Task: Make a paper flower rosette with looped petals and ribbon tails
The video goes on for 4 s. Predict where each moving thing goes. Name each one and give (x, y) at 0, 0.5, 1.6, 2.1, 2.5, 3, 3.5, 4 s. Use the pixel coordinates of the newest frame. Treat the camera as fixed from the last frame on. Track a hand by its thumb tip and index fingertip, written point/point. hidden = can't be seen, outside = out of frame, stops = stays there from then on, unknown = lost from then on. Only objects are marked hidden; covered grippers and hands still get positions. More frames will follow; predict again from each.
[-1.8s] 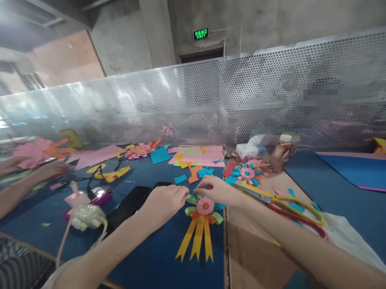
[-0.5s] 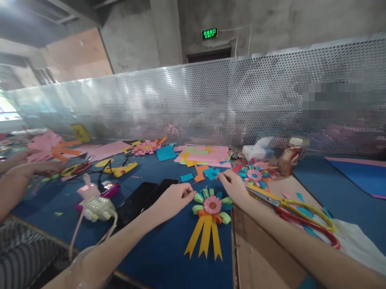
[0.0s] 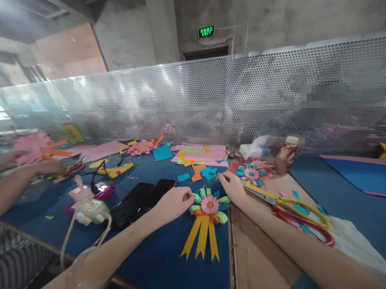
left hand: (194, 196)/(189, 204) (195, 196)/(188, 205) (196, 196)/(188, 204) (195, 196)/(187, 204) (195, 195)/(187, 203) (195, 193)/(186, 202) (195, 164)/(192, 176) (197, 172)/(193, 183)
right hand: (217, 173)/(218, 179) (217, 173)/(217, 179) (211, 177)/(212, 183) (211, 178)/(212, 184) (211, 179)/(212, 184) (211, 179)/(212, 184) (221, 170)/(219, 176) (222, 169)/(220, 177)

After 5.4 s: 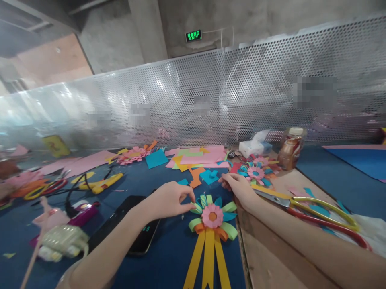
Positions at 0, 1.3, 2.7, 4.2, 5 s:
left hand: (195, 205)/(192, 204) (198, 194)/(194, 197) (204, 185)/(201, 190) (203, 189)/(204, 182) (220, 246)/(222, 187)

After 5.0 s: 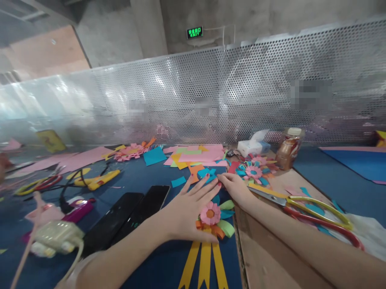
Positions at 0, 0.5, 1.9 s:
pink paper flower with looped petals: (210, 214) (213, 209) (217, 194)
yellow paper ribbon tail: (205, 265) (208, 251) hidden
left hand: (217, 242)/(220, 185) (219, 225)/(218, 180) (211, 209)/(211, 180)
right hand: (216, 174)/(219, 185) (219, 165)/(217, 174) unknown

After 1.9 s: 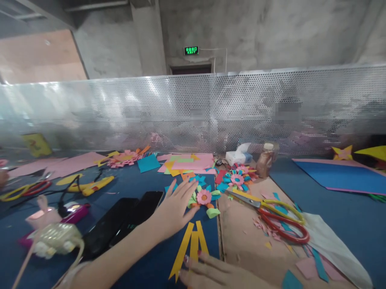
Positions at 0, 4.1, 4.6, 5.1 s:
pink paper sheet with cut-outs: (200, 162) hidden hidden (190, 167)

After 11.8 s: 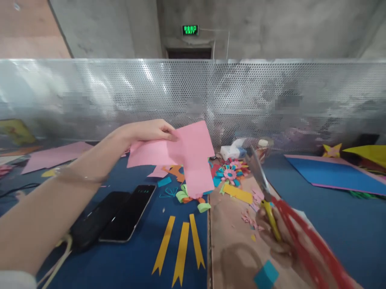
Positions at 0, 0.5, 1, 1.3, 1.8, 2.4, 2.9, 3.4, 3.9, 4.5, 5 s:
pink paper sheet with cut-outs: (184, 153) (200, 125) (200, 118) (200, 118) (208, 126) (211, 131) stops
left hand: (178, 140)/(180, 142) (190, 114)/(191, 115) (190, 104)/(189, 105) (189, 104)/(188, 106) (196, 107)/(198, 113) (203, 112)/(201, 115) (207, 115)/(203, 115) (206, 114)/(203, 114) (204, 112)/(202, 113) (204, 112)/(202, 113) (206, 114)/(202, 114)

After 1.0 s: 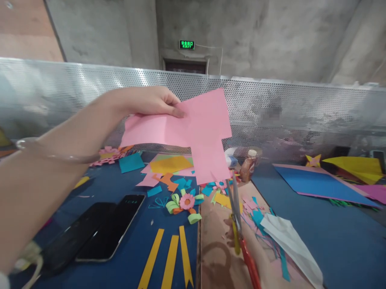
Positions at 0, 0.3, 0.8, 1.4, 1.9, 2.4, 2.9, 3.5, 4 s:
pink paper sheet with cut-outs: (192, 128) (192, 128) (200, 137) (202, 141) stops
left hand: (182, 116)/(182, 116) (182, 116)/(181, 116) (188, 119)/(190, 123) (195, 124)/(194, 126) (198, 127)/(195, 125) stops

